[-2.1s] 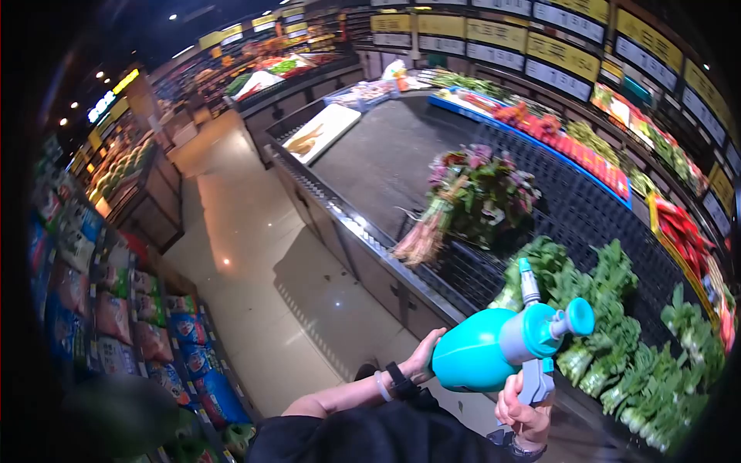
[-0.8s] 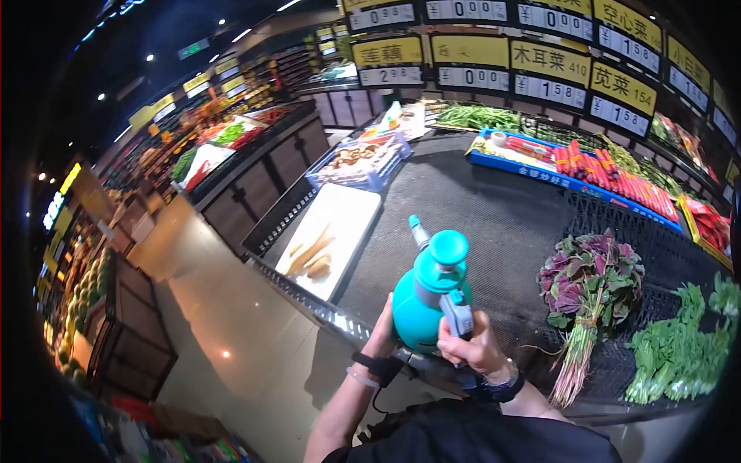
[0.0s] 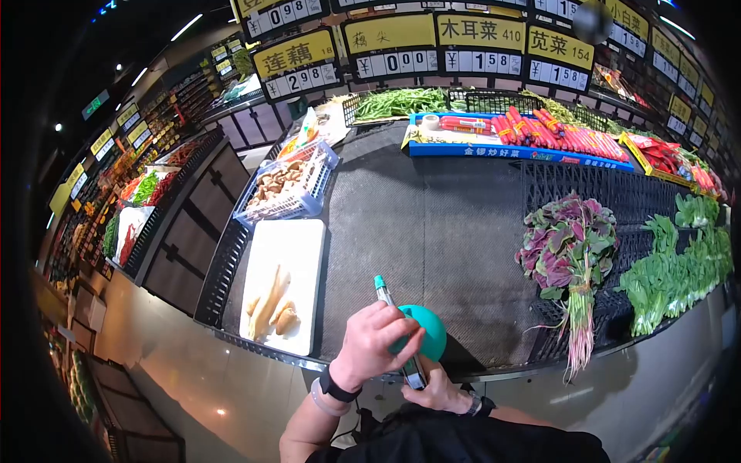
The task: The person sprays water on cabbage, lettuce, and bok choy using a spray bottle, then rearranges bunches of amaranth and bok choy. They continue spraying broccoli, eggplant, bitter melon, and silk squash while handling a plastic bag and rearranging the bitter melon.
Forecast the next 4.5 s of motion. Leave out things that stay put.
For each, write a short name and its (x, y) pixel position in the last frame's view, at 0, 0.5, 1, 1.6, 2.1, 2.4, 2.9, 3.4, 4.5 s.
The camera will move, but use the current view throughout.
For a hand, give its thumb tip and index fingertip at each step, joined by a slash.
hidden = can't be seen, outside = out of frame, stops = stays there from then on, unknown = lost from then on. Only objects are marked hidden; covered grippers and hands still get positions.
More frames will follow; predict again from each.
teal pump spray bottle: (417, 333) (413, 334) (407, 361) (413, 345) (418, 348) (426, 345) (495, 329) (560, 322) (653, 352)
left hand: (421, 333)/(414, 327) (416, 335)/(406, 334) (424, 335)/(414, 337) (422, 324)/(416, 327) (430, 351)/(422, 330) (385, 361)/(367, 326) (374, 371)/(368, 356) (404, 360)/(399, 345) (481, 370)/(477, 362)
right hand: (404, 386)/(405, 358) (408, 387)/(409, 366) (410, 385)/(416, 376) (418, 384)/(421, 369) (410, 392)/(413, 372) (421, 393)/(420, 378) (521, 341)/(495, 348) (595, 317)/(580, 324) (685, 333)/(677, 343)

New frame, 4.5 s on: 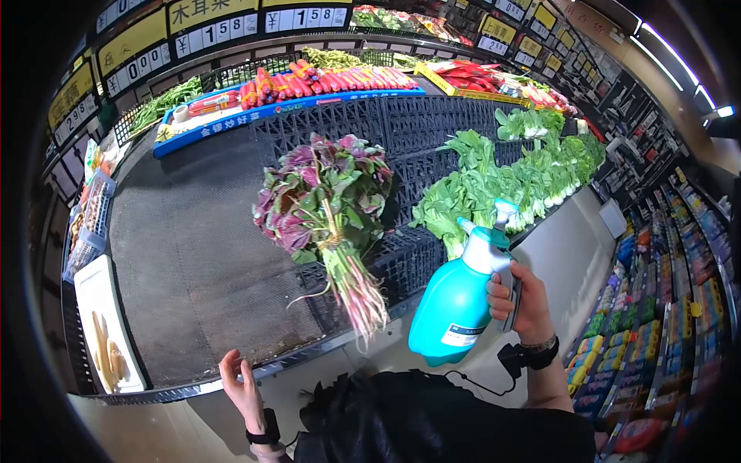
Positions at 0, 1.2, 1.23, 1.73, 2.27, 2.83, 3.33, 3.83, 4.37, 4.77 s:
teal pump spray bottle: (461, 299) (532, 263) (533, 263) (524, 274) (461, 340) outside (232, 462) outside (128, 432) (101, 406)
left hand: (245, 364)/(237, 356) (272, 351)/(272, 350) (272, 351)/(273, 351) (271, 353)/(272, 353) (279, 360)/(269, 356) outside unknown
right hand: (514, 263)/(502, 280) (575, 234)/(567, 240) (575, 234)/(567, 241) (568, 245)/(551, 263) (433, 335)/(435, 339) outside (221, 462)/(222, 460) (164, 452)/(164, 449) (119, 438)/(119, 437) (101, 410)/(101, 409)

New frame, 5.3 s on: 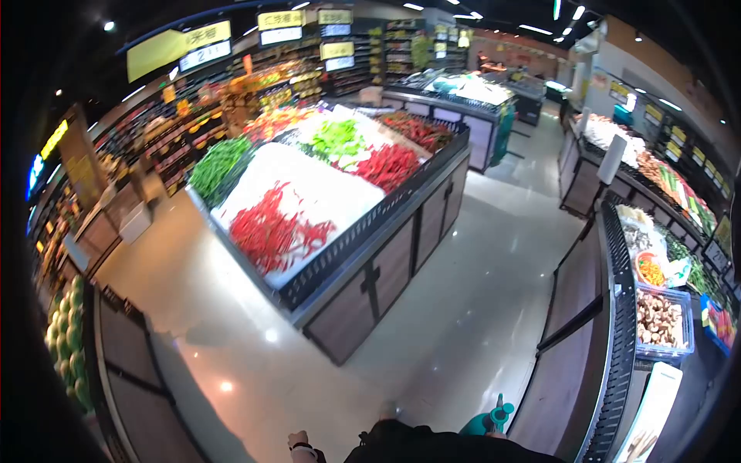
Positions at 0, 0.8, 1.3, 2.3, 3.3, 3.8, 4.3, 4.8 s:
teal pump spray bottle: (486, 424) (522, 328) (533, 274) (537, 173) (494, 84) (486, 84) stops
left hand: (303, 435)/(296, 439) (400, 308)/(389, 307) (436, 226)/(430, 232) (487, 149)/(480, 151) (455, 150)/(455, 154) (450, 144)/(449, 146) (441, 133)/(439, 134) (439, 134)/(436, 137)
right hand: (485, 433)/(487, 434) (508, 321)/(510, 321) (525, 282)/(527, 283) (536, 173)/(537, 176) (500, 80)/(498, 82) (492, 82)/(490, 83) stops

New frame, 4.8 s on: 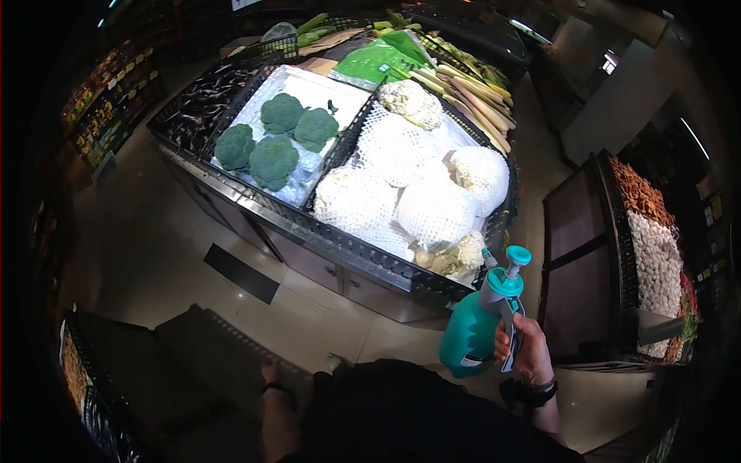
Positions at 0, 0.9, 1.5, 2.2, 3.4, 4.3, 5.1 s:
teal pump spray bottle: (480, 324) (231, 264) (226, 194) (191, 208) (146, 196) (140, 140) (133, 124)
left hand: (276, 360)/(271, 359) (244, 442)/(250, 442) (200, 368)/(198, 370) (171, 325)/(169, 324) (141, 305)/(146, 301) (136, 162)/(144, 163) (135, 143)/(139, 145)
right hand: (521, 315)/(505, 328) (252, 228)/(247, 250) (254, 171)/(241, 188) (208, 195)/(199, 206) (155, 168)/(150, 181) (149, 105)/(140, 117) (133, 96)/(128, 105)

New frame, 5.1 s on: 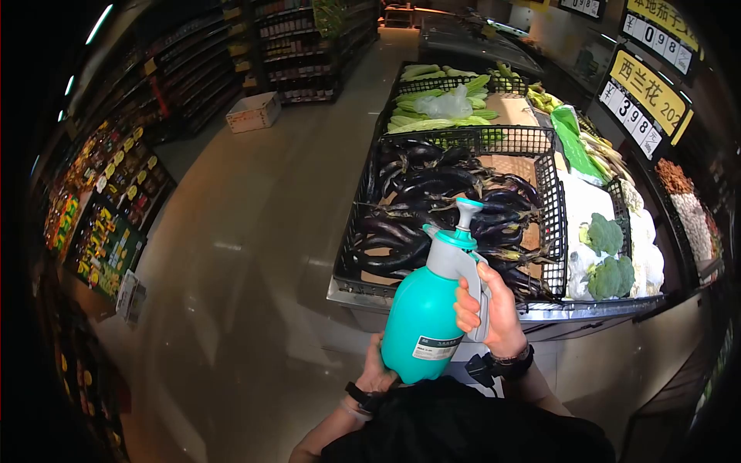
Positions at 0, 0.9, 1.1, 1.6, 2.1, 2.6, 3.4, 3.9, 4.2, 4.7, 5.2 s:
teal pump spray bottle: (431, 310) (446, 332) (460, 350) (459, 319) (401, 286) (288, 244) (329, 134) (343, 79) (359, 74) (376, 74) (385, 54)
clear plastic bag: (443, 104) (443, 104) (443, 104) (443, 104) (443, 104) (443, 104) (443, 104) (443, 104) (449, 104) (465, 101) (406, 44)
left hand: (386, 331)/(406, 331) (400, 338)/(409, 343) (418, 346)/(425, 352) (411, 322)/(423, 328) (364, 300)/(382, 306) (273, 251)/(282, 259) (315, 149)/(321, 155) (348, 119)/(353, 123) (406, 89)/(419, 80) (440, 73)/(441, 74) (388, 40)/(390, 40)
right hand: (488, 262)/(464, 284) (511, 320)/(484, 327) (528, 342)/(504, 344) (529, 299)/(502, 308) (459, 249)/(434, 264) (310, 222)/(290, 227) (349, 102)/(337, 106) (362, 74)/(352, 79) (370, 71)/(362, 76) (386, 68)/(380, 71) (391, 46)/(386, 51)

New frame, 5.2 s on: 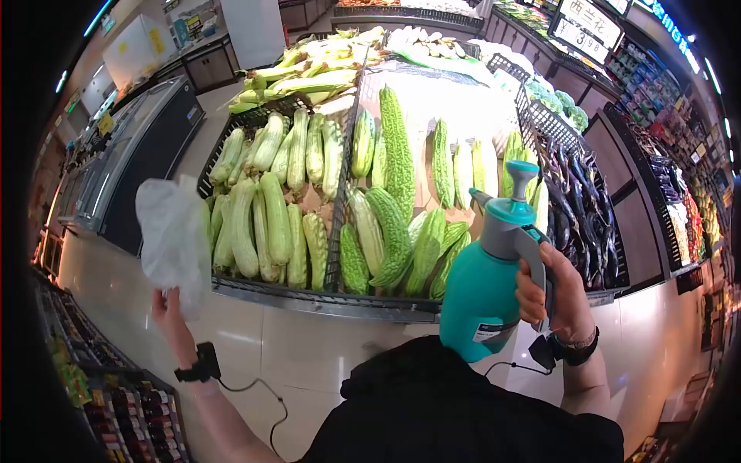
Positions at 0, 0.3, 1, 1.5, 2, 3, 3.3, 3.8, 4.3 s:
teal pump spray bottle: (486, 284) (432, 293) (520, 320) (519, 306) (513, 304) (532, 337) (535, 324) (499, 317) (486, 309)
clear plastic bag: (174, 237) (160, 253) (307, 33) (410, 86) (404, 87) stops
long green bitter melon: (397, 150) (397, 150) (397, 150) (397, 150) (397, 150) (397, 150) (397, 150) (397, 150) (419, 152)
pale whitish-green bitter melon: (540, 208) (540, 208) (540, 208) (540, 208) (537, 238) (514, 240) (490, 239) (453, 210) (453, 210)
light green bitter melon: (529, 176) (529, 176) (529, 176) (529, 176) (529, 176) (512, 179) (507, 187) (472, 194) (472, 194)
left hand: (173, 288)/(171, 281) (164, 299)/(163, 292) (294, 79)/(288, 74) (401, 96)/(398, 56) (527, 195)/(555, 204) (516, 204)/(522, 208) (489, 192)/(511, 201) (430, 156)/(459, 144) (430, 135)/(403, 103)
right hand: (551, 242)/(527, 269) (493, 266)/(467, 296) (565, 310)/(543, 327) (552, 316)/(534, 339) (529, 326)/(520, 341) (534, 340)/(516, 352) (536, 346)/(521, 363) (523, 340)/(508, 350) (512, 327)/(497, 337)

